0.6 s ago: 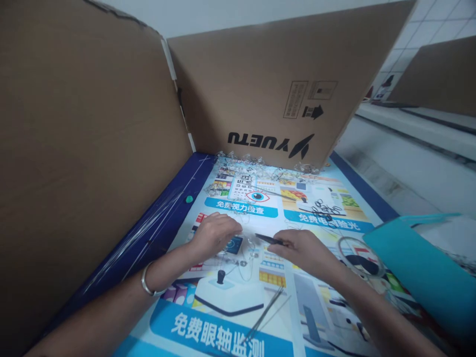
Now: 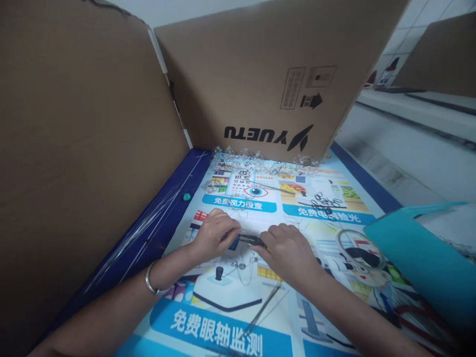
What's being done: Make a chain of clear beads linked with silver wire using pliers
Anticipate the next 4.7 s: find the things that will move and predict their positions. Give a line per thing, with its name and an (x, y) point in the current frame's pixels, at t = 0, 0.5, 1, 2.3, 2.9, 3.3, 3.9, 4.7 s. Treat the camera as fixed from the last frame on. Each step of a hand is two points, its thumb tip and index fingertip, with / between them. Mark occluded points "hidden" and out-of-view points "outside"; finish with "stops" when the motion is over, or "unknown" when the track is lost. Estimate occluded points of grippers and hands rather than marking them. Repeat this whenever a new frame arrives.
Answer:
clear bead and silver wire chain: (240, 264) (237, 268) (237, 270) (243, 269) (242, 272) (245, 274) (247, 273) (248, 272)
left hand: (239, 230)/(240, 232) (238, 233)/(238, 235) (236, 233)/(238, 237) (234, 233)/(236, 236) (235, 239)/(238, 242) stops
right hand: (255, 247)/(265, 244) (254, 249)/(265, 250) (252, 251)/(263, 253) (256, 249)/(266, 250) (254, 253)/(264, 253) (252, 254)/(263, 254) stops

